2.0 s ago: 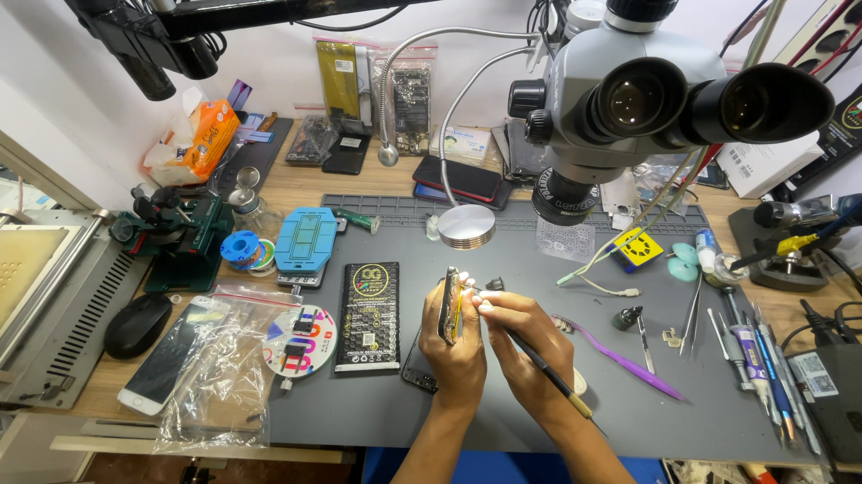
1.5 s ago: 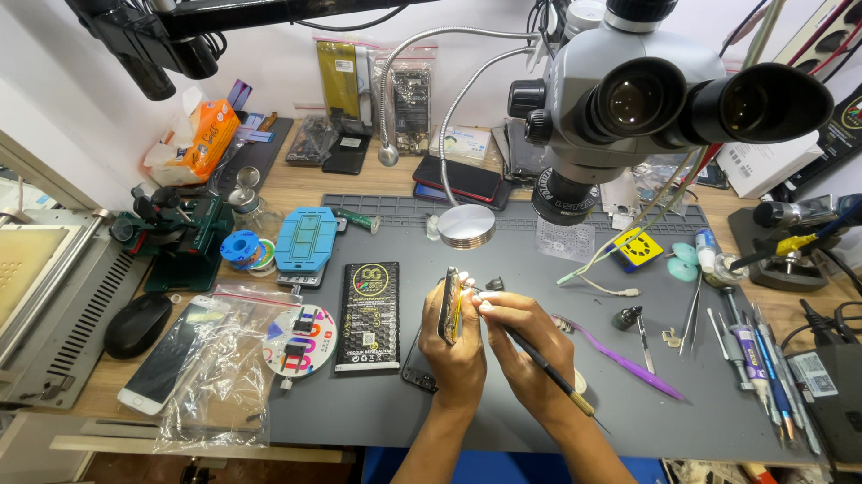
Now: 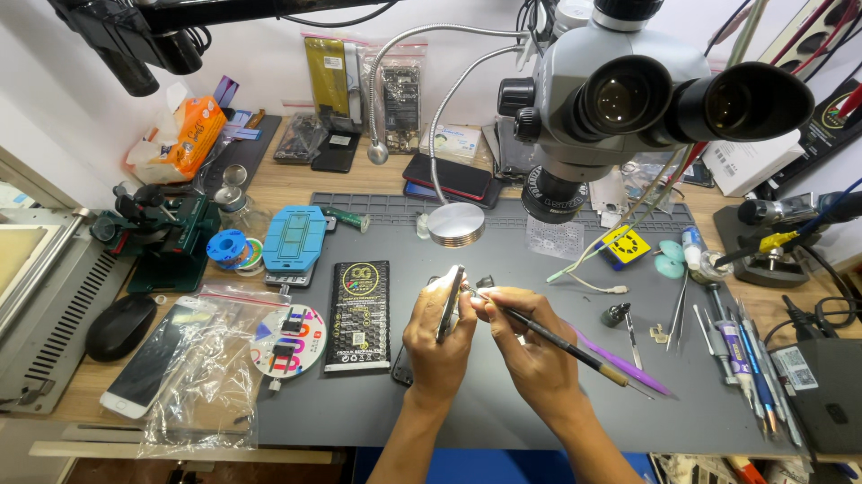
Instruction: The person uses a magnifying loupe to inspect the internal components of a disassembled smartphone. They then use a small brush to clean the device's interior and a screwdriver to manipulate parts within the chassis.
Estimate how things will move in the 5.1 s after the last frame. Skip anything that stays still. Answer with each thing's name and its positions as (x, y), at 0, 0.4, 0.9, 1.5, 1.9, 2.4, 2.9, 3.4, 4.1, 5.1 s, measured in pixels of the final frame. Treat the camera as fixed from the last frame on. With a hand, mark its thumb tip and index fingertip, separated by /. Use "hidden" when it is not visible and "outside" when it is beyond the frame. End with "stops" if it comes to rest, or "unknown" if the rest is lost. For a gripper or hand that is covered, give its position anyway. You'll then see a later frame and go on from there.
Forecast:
disassembled smartphone chassis: (451, 302) (449, 304) (448, 306) (448, 306) (447, 306) (446, 306) (446, 306) (442, 305) (450, 315) (464, 325)
black and gold precision screwdriver tool: (558, 342) (552, 341) (549, 342) (546, 345) (549, 346) (549, 346) (560, 336) (637, 309) (602, 349) (602, 349)
purple toothbrush: (613, 358) (613, 358) (613, 358) (613, 358) (613, 358) (613, 358) (613, 358) (613, 358) (602, 345) (551, 326)
left hand: (467, 294)/(458, 276) (464, 295)/(457, 276) (463, 295)/(454, 277) (462, 296)/(453, 277) (464, 297)/(455, 282) (462, 296)/(455, 280) (461, 298)/(454, 280) (463, 297)/(466, 288) (475, 303)/(475, 290) (486, 315)/(485, 298)
right hand: (490, 313)/(494, 300) (488, 313)/(491, 299) (486, 313)/(487, 300) (483, 313)/(484, 301) (486, 315)/(485, 302) (484, 314)/(485, 302) (487, 312)/(488, 300) (568, 320)/(571, 353) (604, 350)/(613, 342) (549, 333)/(547, 322)

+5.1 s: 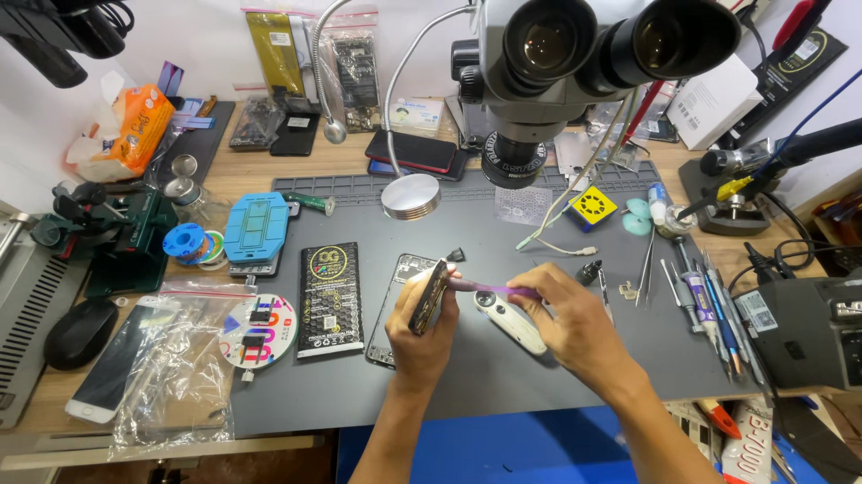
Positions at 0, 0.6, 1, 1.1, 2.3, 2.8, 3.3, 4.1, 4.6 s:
purple toothbrush: (513, 292) (557, 282) (568, 286) stops
white handheld magnifying loupe: (510, 321) (510, 321) (498, 307) (483, 310) stops
right hand: (515, 299)/(512, 289) (525, 307)/(533, 277) (487, 326)/(498, 294) (471, 327)/(483, 297) (467, 326)/(483, 292) stops

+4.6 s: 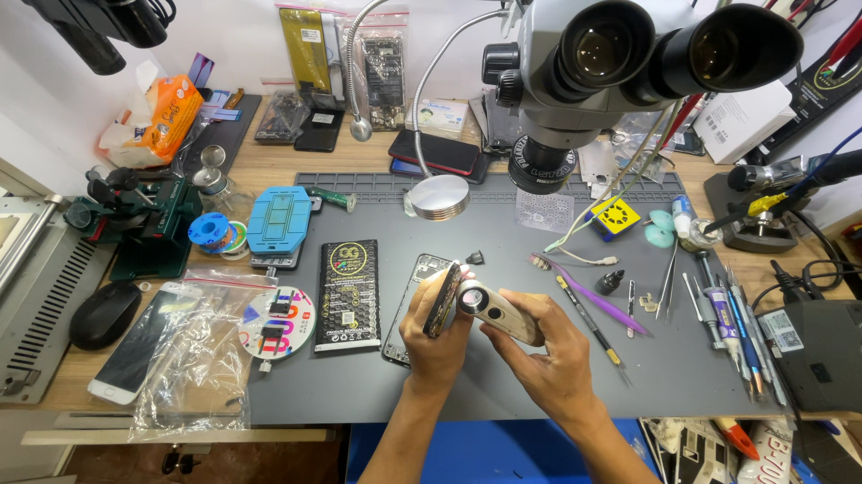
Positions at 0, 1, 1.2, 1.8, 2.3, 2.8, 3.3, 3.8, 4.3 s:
disassembled smartphone chassis: (442, 301) (441, 294) (437, 291) (429, 288) stops
black and gold precision screwdriver tool: (587, 320) (591, 319) (594, 313) (581, 328) (527, 343) (525, 336) (524, 337) (523, 336) (532, 339)
white handheld magnifying loupe: (502, 313) (538, 328) (538, 328) hidden hidden hidden hidden hidden hidden
left hand: (472, 291)/(455, 272) (459, 285)/(462, 271) (454, 284)/(458, 271) (444, 279)/(448, 270) (443, 279)/(441, 269) stops
right hand: (487, 328)/(505, 295) (592, 335)/(598, 323) (608, 334)/(605, 322) (520, 310)/(550, 308) (478, 302)/(474, 292) (472, 296)/(470, 287) (471, 296)/(469, 287) (469, 296)/(467, 287) (477, 296)/(473, 288)

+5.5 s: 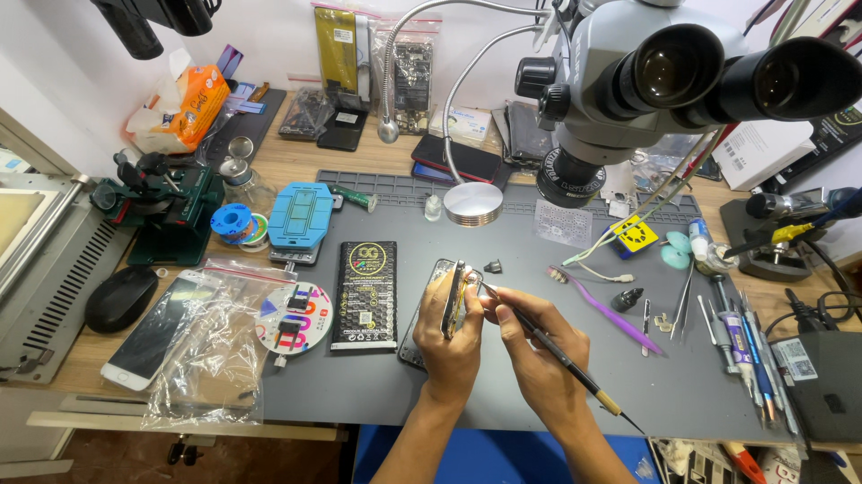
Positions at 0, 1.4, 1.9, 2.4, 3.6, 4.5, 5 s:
black and gold precision screwdriver tool: (562, 356) (558, 355) (558, 355) (557, 356) (569, 329) stops

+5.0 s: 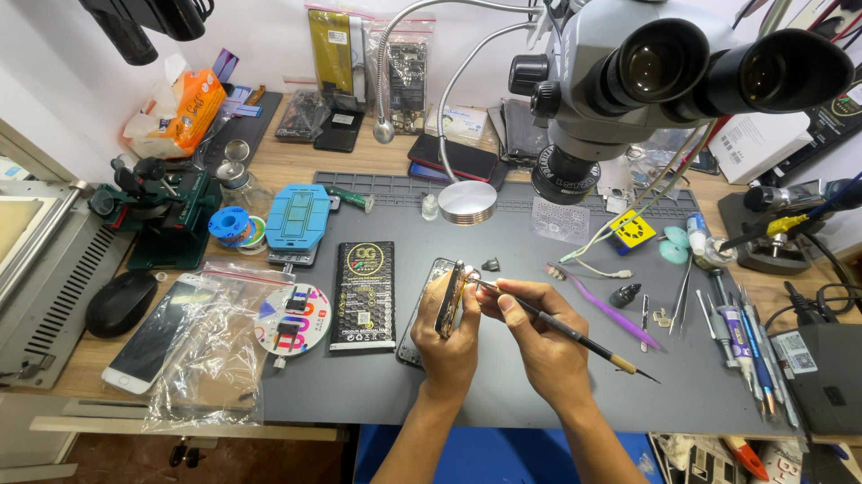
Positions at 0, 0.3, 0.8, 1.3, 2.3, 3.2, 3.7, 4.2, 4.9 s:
black and gold precision screwdriver tool: (566, 329) (567, 328) (555, 359) (553, 358) (543, 364) (601, 322) stops
white handheld magnifying loupe: hidden hidden hidden hidden hidden (552, 338) (512, 319) stops
right hand: (504, 301)/(499, 287) (507, 300)/(501, 286) (498, 317)/(492, 299) (496, 315)/(491, 293) (494, 317)/(489, 302) (601, 332)/(610, 307) (509, 340)/(522, 310) (497, 337)/(513, 306) (502, 339)/(518, 307)

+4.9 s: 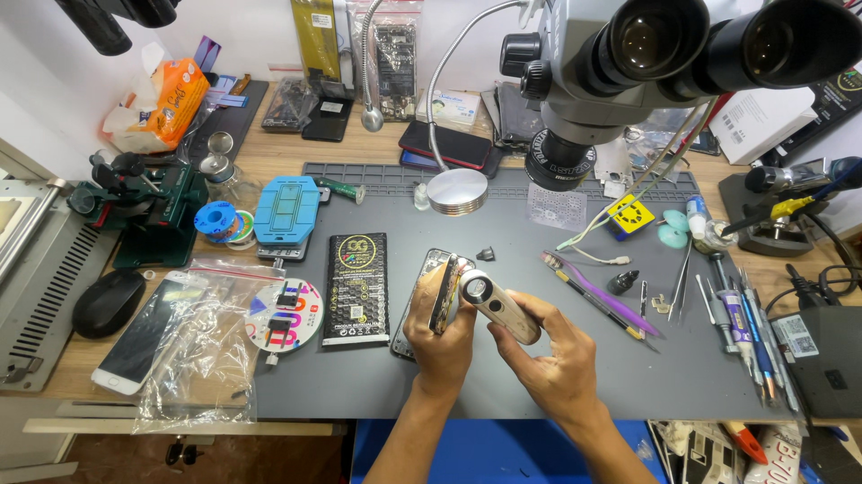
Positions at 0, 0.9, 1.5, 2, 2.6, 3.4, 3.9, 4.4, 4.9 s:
white handheld magnifying loupe: (500, 308) (499, 309) (499, 309) (497, 309) (496, 309) (498, 310) (497, 310) (547, 316) (545, 318)
right hand: (495, 330)/(512, 298) (495, 332)/(511, 299) (496, 331)/(512, 299) (494, 333)/(509, 299) (491, 331)/(508, 298) (494, 333)/(510, 300) (493, 333)/(509, 300) (543, 331)/(547, 312) (607, 322)/(609, 319)

